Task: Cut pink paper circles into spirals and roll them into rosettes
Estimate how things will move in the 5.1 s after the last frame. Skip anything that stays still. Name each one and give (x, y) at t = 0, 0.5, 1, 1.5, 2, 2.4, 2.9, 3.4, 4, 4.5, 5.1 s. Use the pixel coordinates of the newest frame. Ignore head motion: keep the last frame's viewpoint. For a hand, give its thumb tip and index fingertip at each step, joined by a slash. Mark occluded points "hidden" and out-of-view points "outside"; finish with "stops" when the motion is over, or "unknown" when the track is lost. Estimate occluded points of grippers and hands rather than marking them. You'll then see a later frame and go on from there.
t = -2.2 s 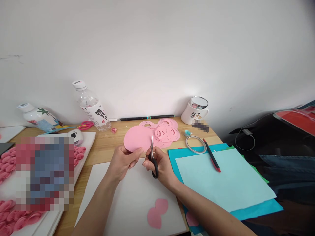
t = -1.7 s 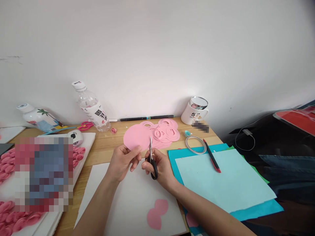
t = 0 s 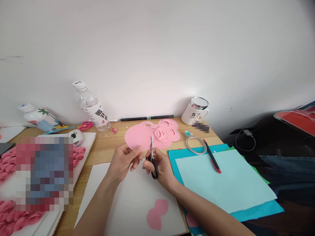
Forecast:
left hand: (143, 147)/(139, 157) (146, 153)/(139, 160) (144, 151)/(137, 159) (141, 148)/(137, 153) (145, 151)/(139, 160) (143, 152)/(140, 158) (142, 151)/(136, 158) (144, 152)/(137, 160) (144, 153)/(136, 160) (142, 150)/(133, 159) (143, 150)/(138, 159)

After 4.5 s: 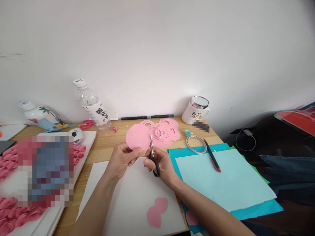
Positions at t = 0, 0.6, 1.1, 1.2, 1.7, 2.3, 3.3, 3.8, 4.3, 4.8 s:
left hand: (143, 149)/(134, 157) (144, 148)/(139, 157) (145, 151)/(140, 158) (145, 151)/(141, 158) (143, 150)/(136, 157) (144, 150)/(139, 158) (143, 151)/(136, 159) (143, 150)/(135, 158) (143, 148)/(137, 157) (145, 150)/(140, 157)

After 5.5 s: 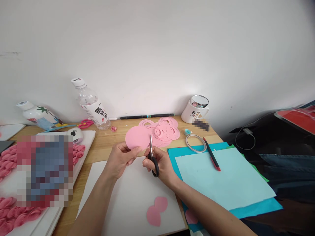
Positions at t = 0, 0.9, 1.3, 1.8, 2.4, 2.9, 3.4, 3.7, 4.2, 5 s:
left hand: (141, 148)/(132, 157) (142, 149)/(135, 157) (141, 149)/(134, 158) (140, 149)/(132, 155) (144, 150)/(137, 158) (143, 150)/(139, 156) (141, 149)/(134, 156) (141, 146)/(137, 152) (144, 150)/(137, 158) (143, 149)/(139, 156)
right hand: (142, 161)/(147, 158) (140, 166)/(145, 156) (140, 167)/(146, 159) (140, 164)/(145, 160) (138, 167)/(145, 158) (141, 164)/(146, 156) (140, 163)/(145, 158) (140, 163)/(145, 159) (139, 167)/(146, 155) (140, 165)/(145, 157)

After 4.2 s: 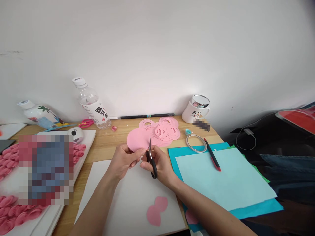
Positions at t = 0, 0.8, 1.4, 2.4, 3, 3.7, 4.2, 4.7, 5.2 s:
left hand: (145, 150)/(138, 157) (143, 149)/(139, 155) (142, 145)/(140, 153) (144, 149)/(140, 157) (142, 146)/(139, 155) (144, 150)/(141, 155) (143, 149)/(139, 155) (141, 148)/(133, 157) (141, 145)/(135, 151)

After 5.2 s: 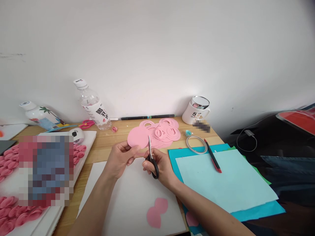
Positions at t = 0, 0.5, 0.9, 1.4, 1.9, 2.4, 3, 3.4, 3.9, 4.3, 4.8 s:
left hand: (141, 146)/(135, 152) (143, 148)/(137, 156) (145, 149)/(142, 156) (143, 151)/(139, 154) (143, 149)/(136, 154) (146, 151)/(140, 158) (145, 150)/(143, 155) (143, 150)/(140, 156) (142, 149)/(138, 155) (141, 145)/(138, 151) (146, 151)/(139, 159)
right hand: (142, 163)/(147, 159) (138, 169)/(144, 160) (141, 168)/(145, 157) (140, 167)/(146, 159) (141, 165)/(146, 160) (140, 168)/(146, 159) (141, 167)/(146, 157) (141, 166)/(146, 159) (141, 165)/(146, 160) (141, 164)/(146, 161) (140, 170)/(146, 159)

